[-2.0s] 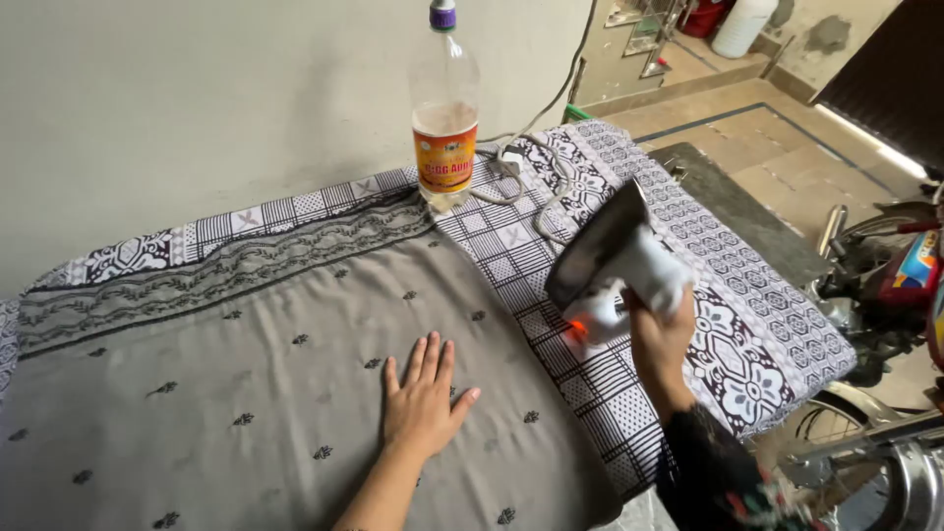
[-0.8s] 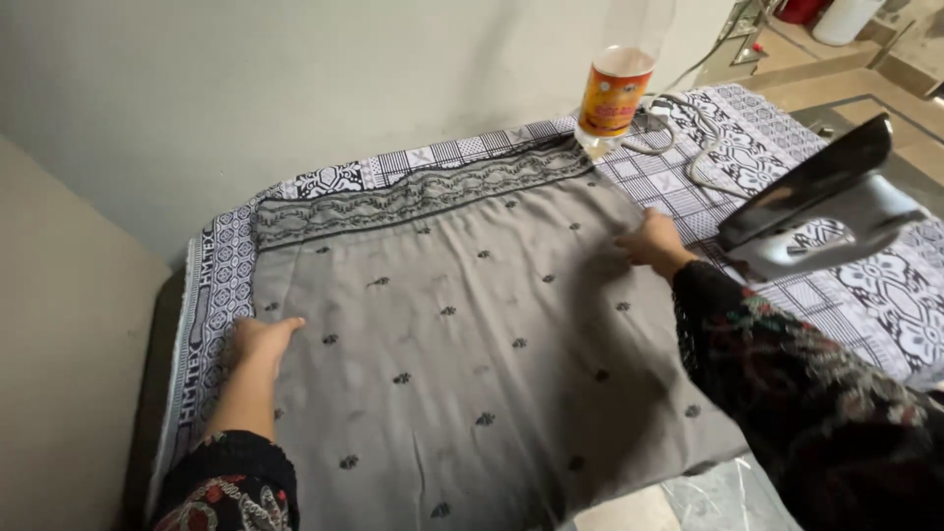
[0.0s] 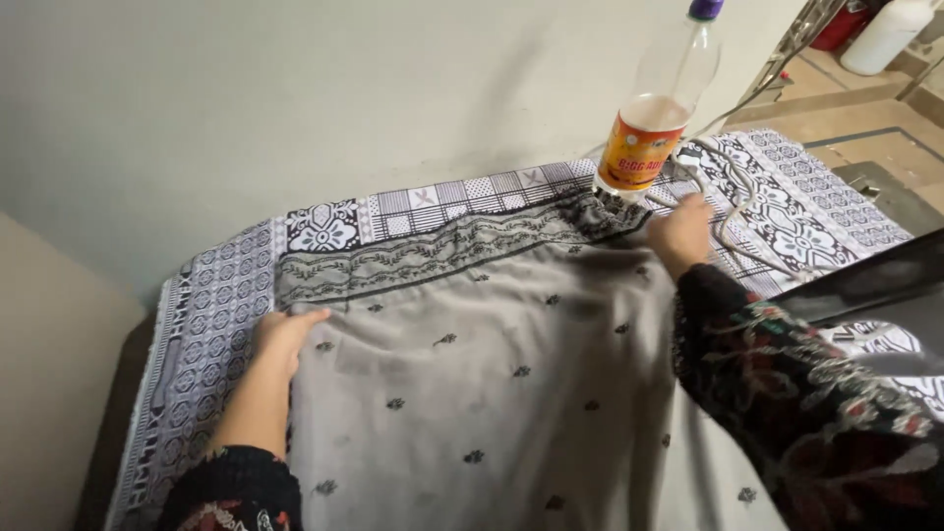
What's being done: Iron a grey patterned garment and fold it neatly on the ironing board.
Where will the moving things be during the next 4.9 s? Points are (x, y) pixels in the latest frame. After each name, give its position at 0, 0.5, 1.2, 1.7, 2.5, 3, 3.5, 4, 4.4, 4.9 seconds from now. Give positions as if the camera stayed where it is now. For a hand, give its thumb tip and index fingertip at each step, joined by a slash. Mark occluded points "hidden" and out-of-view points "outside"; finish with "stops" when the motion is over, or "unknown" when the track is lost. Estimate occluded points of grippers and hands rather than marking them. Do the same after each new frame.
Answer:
white electric iron: (885, 302) (885, 302) (885, 302) (885, 302) (885, 302) (885, 302) (863, 283) (544, 493) (409, 354) outside
grey patterned garment: (479, 376) (464, 381) (445, 312) (451, 320) (514, 391) (521, 395) (490, 417) stops
left hand: (327, 314)/(310, 314) (300, 321)/(273, 315) (247, 178)/(239, 170) (316, 248)/(257, 219) outside outside outside/(345, 508) outside outside/(324, 520) outside/(323, 522)
right hand: (662, 217)/(688, 199) (609, 274)/(626, 274) (564, 130)/(560, 117) (548, 206)/(562, 157) (792, 438)/(847, 418) (815, 459)/(816, 434) (889, 301)/(898, 284) (525, 514)/(518, 451) (384, 358)/(399, 336) outside/(526, 501)

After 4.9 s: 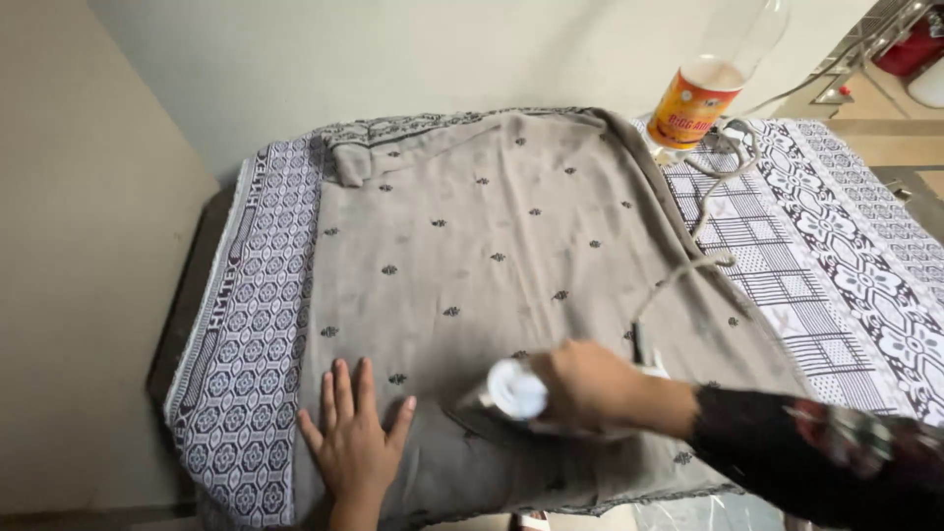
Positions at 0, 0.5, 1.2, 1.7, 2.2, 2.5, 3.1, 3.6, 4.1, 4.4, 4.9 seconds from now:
white electric iron: (546, 406) (567, 261) (737, 366) (571, 411) (472, 342) (537, 398) (598, 400) (753, 427) (884, 344) (896, 215) outside
left hand: (409, 401)/(359, 362) (411, 395)/(368, 351) (533, 358)/(501, 314) (380, 403)/(357, 370) (354, 428)/(333, 395) (353, 424)/(332, 392) (387, 390)/(379, 357) (613, 335)/(593, 294) (653, 321)/(626, 274) (656, 316)/(631, 270) (644, 315)/(622, 270)
right hand: (536, 412)/(533, 375) (546, 246)/(566, 229) (709, 346)/(726, 331) (551, 438)/(543, 386) (460, 356)/(467, 325) (523, 424)/(509, 375) (588, 402)/(599, 379) (750, 420)/(751, 399) (864, 306)/(889, 321) (901, 208)/(906, 213) outside

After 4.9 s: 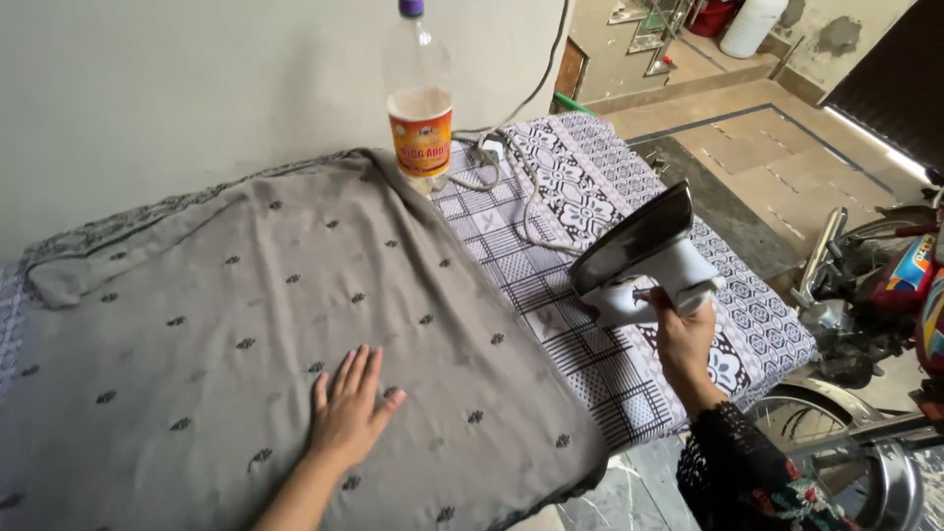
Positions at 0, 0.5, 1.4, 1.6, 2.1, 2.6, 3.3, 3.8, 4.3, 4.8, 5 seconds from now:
white electric iron: (642, 263) (634, 279) (634, 279) (634, 279) (634, 279) (634, 279) (651, 288) (531, 306) (197, 447) (198, 380) (240, 470)
grey patterned garment: (280, 347) (280, 347) (324, 361) (311, 343) (316, 349) (308, 349) stops
left hand: (399, 396)/(372, 350) (134, 438)/(56, 428) (85, 282)/(81, 274) (78, 244)/(41, 231) (211, 498)/(177, 444) (382, 445)/(353, 387) (407, 439)/(392, 383) (244, 506)/(198, 475) outside outside outside
right hand: (656, 289)/(664, 281) (508, 384)/(522, 347) (479, 193)/(486, 183) (445, 178)/(464, 153) (447, 400)/(470, 346) (595, 353)/(636, 322) (737, 300)/(711, 317) (512, 302)/(530, 296) (132, 481)/(143, 431) (138, 400)/(158, 375) (192, 499)/(184, 455)

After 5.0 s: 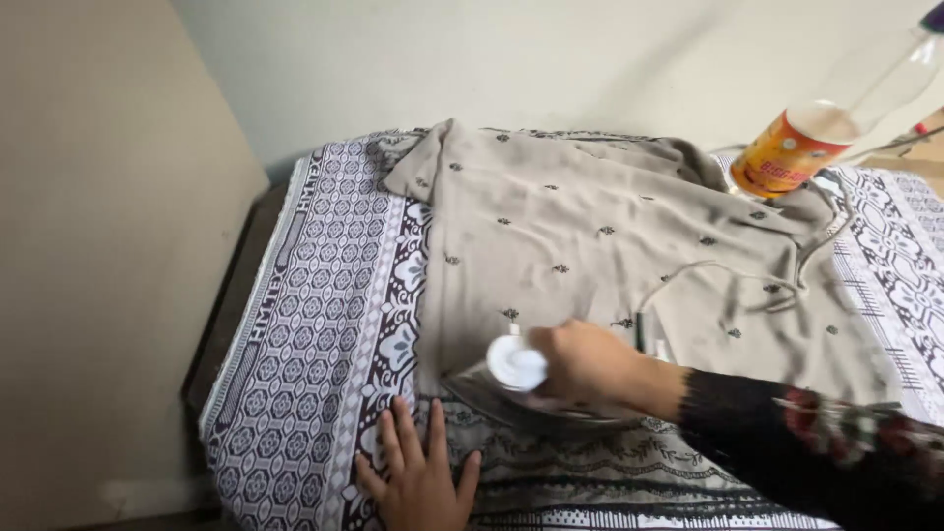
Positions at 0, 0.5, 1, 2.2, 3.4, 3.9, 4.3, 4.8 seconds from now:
white electric iron: (546, 386) (626, 303) (701, 341) (888, 506) (885, 491) outside outside outside
left hand: (475, 451)/(433, 389) (474, 449)/(432, 395) (566, 411)/(520, 352) (470, 459)/(431, 414) (778, 496)/(764, 434) outside/(906, 448) (915, 515)/(895, 434) outside
right hand: (537, 393)/(531, 351) (609, 291)/(628, 272) (681, 328)/(698, 310) (876, 510)/(861, 453) (884, 472)/(913, 455) outside outside outside

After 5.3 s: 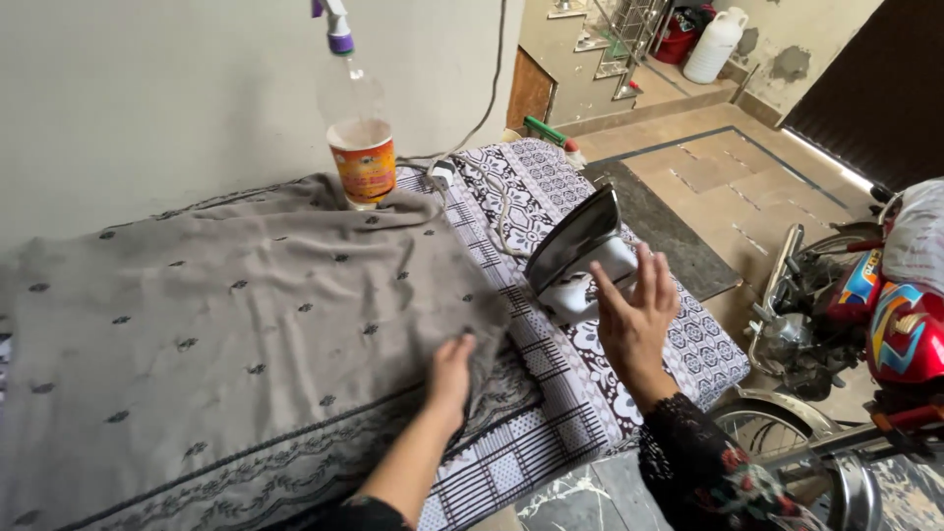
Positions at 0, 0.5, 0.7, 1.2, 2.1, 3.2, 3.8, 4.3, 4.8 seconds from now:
grey patterned garment: (258, 354) (285, 357) (275, 350) (286, 348) (285, 349) (282, 350) (242, 377) (323, 394) (437, 373)
left hand: (477, 341)/(482, 354) (274, 394)/(298, 380) (239, 422)/(260, 405) outside outside outside (266, 482)/(238, 425) (527, 410)/(530, 342) (661, 425)/(653, 414)
right hand: (604, 296)/(594, 269) (517, 383)/(534, 363) (467, 354)/(490, 325) (524, 351)/(542, 332) (511, 374)/(494, 348) (555, 384)/(557, 378) (317, 432)/(306, 408) (739, 411)/(728, 423) outside

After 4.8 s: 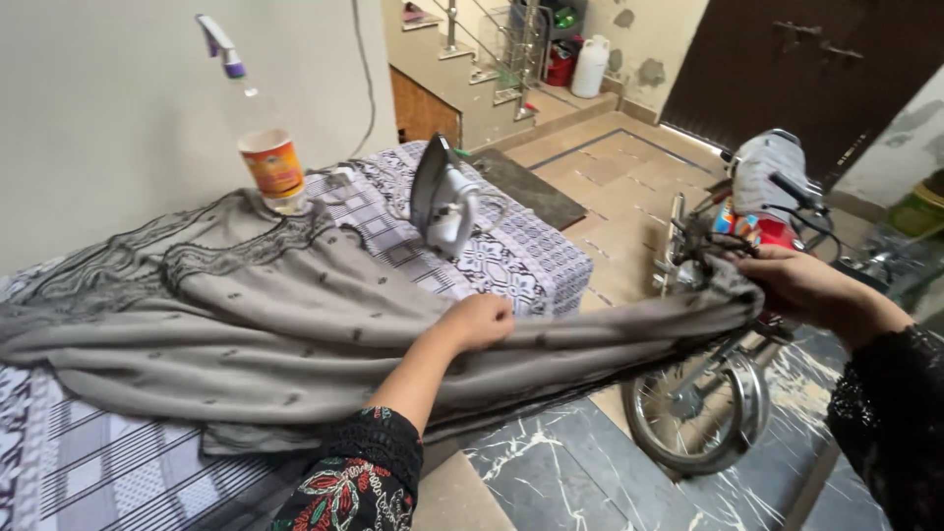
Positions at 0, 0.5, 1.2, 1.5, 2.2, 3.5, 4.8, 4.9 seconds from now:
grey patterned garment: (317, 332) (332, 348) (371, 397) (390, 393) (512, 450) (706, 515) (733, 472) (736, 473)
left hand: (507, 334)/(506, 331) (466, 376)/(475, 367) (677, 374)/(657, 282) (695, 330)/(701, 328) (552, 425)/(556, 412) (563, 228)/(569, 225) (567, 189)/(564, 197) (591, 181)/(595, 185)
right hand: (736, 262)/(724, 267) (841, 271)/(821, 281) (771, 310)/(742, 300) (738, 325)/(727, 311) outside unknown

